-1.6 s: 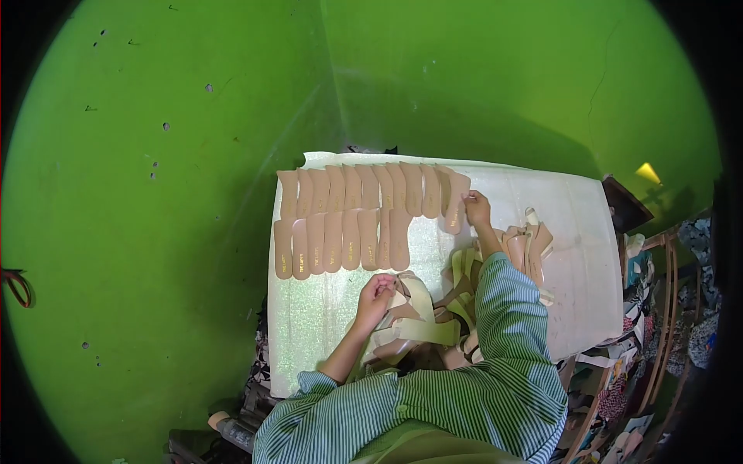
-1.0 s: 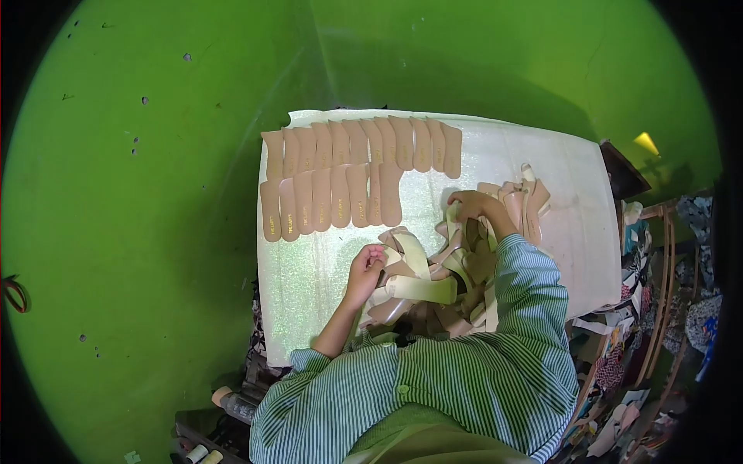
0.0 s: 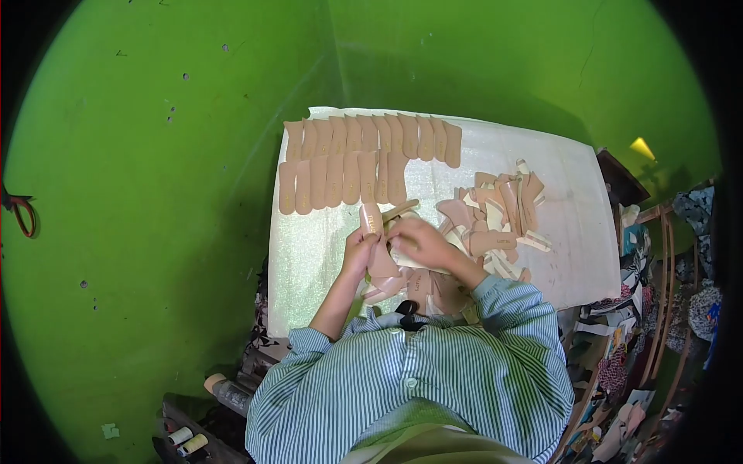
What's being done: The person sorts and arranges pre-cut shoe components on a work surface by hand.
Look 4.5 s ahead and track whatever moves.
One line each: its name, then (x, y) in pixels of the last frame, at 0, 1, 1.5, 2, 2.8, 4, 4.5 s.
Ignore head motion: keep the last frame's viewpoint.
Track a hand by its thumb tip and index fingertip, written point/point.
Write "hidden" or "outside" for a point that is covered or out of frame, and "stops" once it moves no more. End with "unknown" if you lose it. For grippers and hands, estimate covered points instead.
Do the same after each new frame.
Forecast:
tan shoe strap piece: (376, 238) (354, 247) (360, 241) (382, 211) (387, 213) (386, 213) (384, 206)
tan shoe strap piece: (399, 211) (443, 199) (469, 149) (467, 141) (471, 137) stops
left hand: (378, 234)/(382, 230) (337, 239)/(340, 236) (344, 242)/(342, 241) (367, 218)/(363, 217) (374, 221)/(371, 218) (374, 220)/(372, 218) (367, 215)/(368, 213)
right hand: (399, 242)/(395, 234) (429, 183)/(427, 183) (455, 153)/(454, 158) (473, 158)/(475, 159) (456, 161)/(453, 155) (432, 165)/(430, 147) (458, 159)/(468, 150)

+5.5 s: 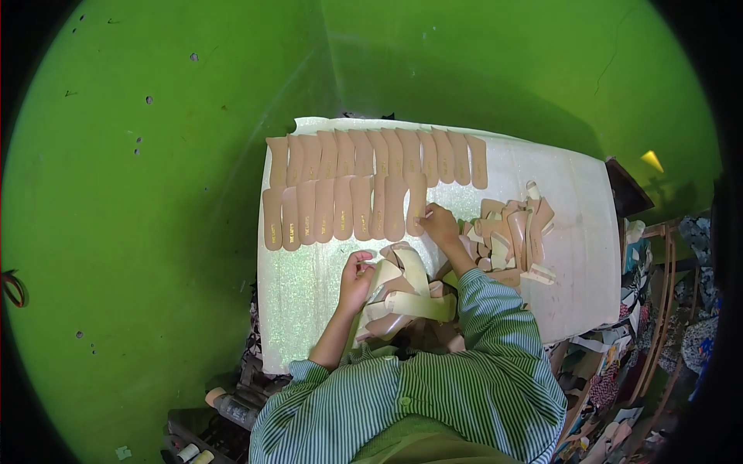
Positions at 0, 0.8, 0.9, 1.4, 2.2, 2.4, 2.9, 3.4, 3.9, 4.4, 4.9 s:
tan shoe strap piece: (416, 205) (488, 161) stops
tan shoe strap piece: hidden hidden hidden (402, 251) (413, 242) (413, 260) (397, 270) (409, 229) (411, 208) stops
tan shoe strap piece: hidden hidden hidden (397, 286) (367, 268) (349, 258) (378, 275) (360, 279) (353, 282) (375, 268) (457, 191)
left hand: (374, 267)/(371, 257) (374, 270)/(370, 258) (372, 273)/(367, 259) (395, 301)/(391, 277) (363, 264)/(368, 253) (345, 254)/(348, 243) (386, 274)/(380, 254) (362, 274)/(359, 260) (350, 275)/(347, 263) (365, 270)/(360, 249) (353, 272)/(354, 263)
right hand: (419, 220)/(427, 217) (493, 172)/(499, 173) (493, 174)/(501, 171) (408, 261)/(410, 239) (446, 226)/(447, 215) (442, 231)/(443, 218) (400, 252)/(409, 231) (410, 226)/(410, 224) (414, 203)/(422, 198) (386, 271)/(387, 268) (467, 199)/(466, 196)

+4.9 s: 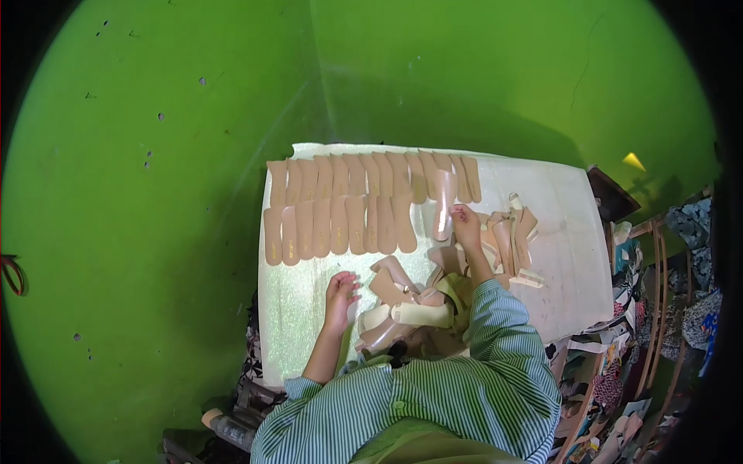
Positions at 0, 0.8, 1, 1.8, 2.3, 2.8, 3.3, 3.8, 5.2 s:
tan shoe strap piece: (443, 205) (482, 180) stops
tan shoe strap piece: hidden (394, 300) (396, 321) (417, 294) (396, 308) (412, 326) stops
bunch of cream-backed tan straps: hidden hidden hidden (479, 256) (474, 295) (502, 288) (551, 262) (542, 263) (561, 273)
left hand: (350, 281)/(351, 273) (396, 294)/(390, 278) (404, 306)/(401, 294) (400, 296)/(387, 282) (421, 329)/(412, 298) (443, 317)/(446, 298) (499, 311)/(495, 297) (525, 276)/(528, 269) (486, 292)/(475, 282)
right hand: (453, 211)/(451, 209) (474, 197)/(477, 193) (466, 236)/(465, 225) (508, 265)/(511, 259) (500, 307)/(501, 300) (524, 284)/(526, 281) (567, 274)/(563, 274) (549, 276)/(556, 266) (505, 262)/(502, 254)

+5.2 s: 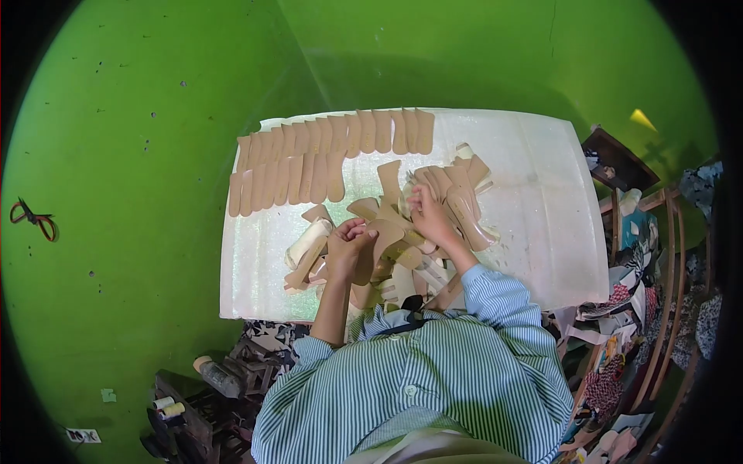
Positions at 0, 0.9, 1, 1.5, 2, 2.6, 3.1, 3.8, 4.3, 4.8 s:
tan shoe strap piece: (365, 254) (361, 249) (363, 249) (381, 232) (390, 228) (396, 230) (405, 218) (399, 226) (407, 199) (350, 166)
tan shoe strap piece: hidden hidden hidden hidden hidden hidden hidden hidden (377, 217) (339, 219)
tan shoe strap piece: (391, 186) (391, 186) (391, 186) (391, 186) (391, 186) (454, 204) (472, 190) stops
left hand: (373, 231)/(365, 221) (353, 229)/(356, 232) (355, 229)/(358, 231) (367, 221)/(366, 218) (371, 225)/(363, 209) (380, 226)/(372, 210) (386, 210)/(379, 200) (381, 206)/(380, 204) (355, 199)/(355, 198) (330, 194)/(332, 192)
right hand: (414, 205)/(411, 197) (423, 201)/(424, 190) (438, 202)/(439, 191) (467, 200)/(465, 186) (441, 195)/(443, 188) (490, 204)/(492, 199) (419, 219)/(418, 217) (404, 204)/(402, 207) (430, 173)/(423, 179) (361, 154)/(361, 148)

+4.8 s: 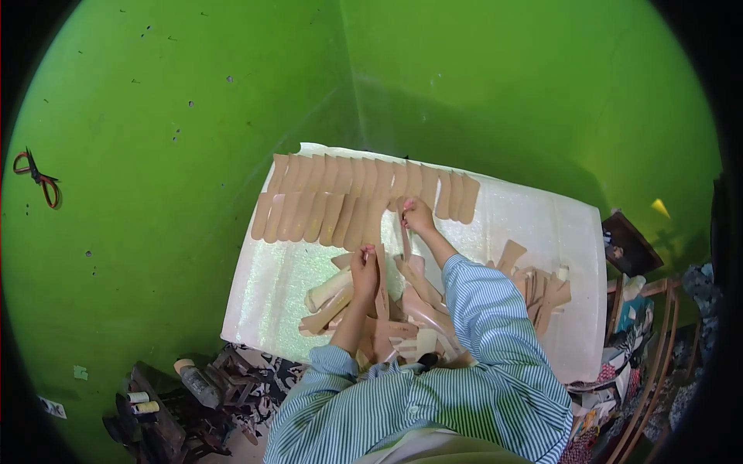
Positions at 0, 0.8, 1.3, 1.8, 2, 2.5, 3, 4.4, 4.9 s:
tan shoe strap piece: (381, 282) (387, 265) (408, 226) (407, 227) (412, 225) (412, 225) (412, 225) (412, 225) hidden
tan shoe strap piece: (418, 278) (418, 278) (418, 278) (418, 278) (418, 278) (418, 278) (424, 281) (444, 290) (441, 244)
left hand: (371, 249)/(374, 247) (373, 236)/(372, 235) (388, 237)/(381, 219) (382, 246)/(377, 223) (357, 236)/(345, 214) (356, 243)/(336, 224) (386, 250)/(382, 233) (429, 262)/(431, 261) (409, 266)/(400, 244)
right hand: (405, 210)/(406, 204) (401, 224)/(402, 224) (409, 225)/(410, 228) (411, 227)/(420, 225) (416, 240)/(423, 235) (417, 258)/(422, 248) (434, 281)/(434, 275) (462, 295)/(460, 287) (451, 259)/(450, 255)

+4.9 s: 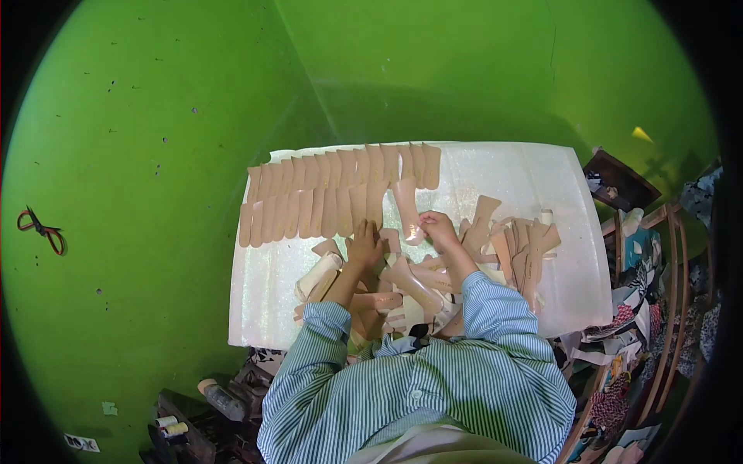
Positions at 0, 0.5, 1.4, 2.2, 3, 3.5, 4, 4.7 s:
tan shoe strap piece: (406, 211) (389, 203) stops
tan shoe strap piece: hidden (389, 243) (395, 242) (435, 203) (443, 162) stops
tan shoe strap piece: hidden hidden hidden (421, 243) (443, 205) (448, 208) (413, 215) (404, 198)
left hand: (382, 240)/(371, 221) (380, 243)/(372, 223) (386, 255)/(372, 235) (404, 267)/(406, 259) stops
right hand: (420, 223)/(418, 221) (397, 215)/(399, 213) (409, 246)/(411, 245) (430, 230)/(429, 229) (447, 180)/(449, 179) (454, 185)/(462, 176) (426, 213)/(427, 203) (406, 210)/(412, 209)

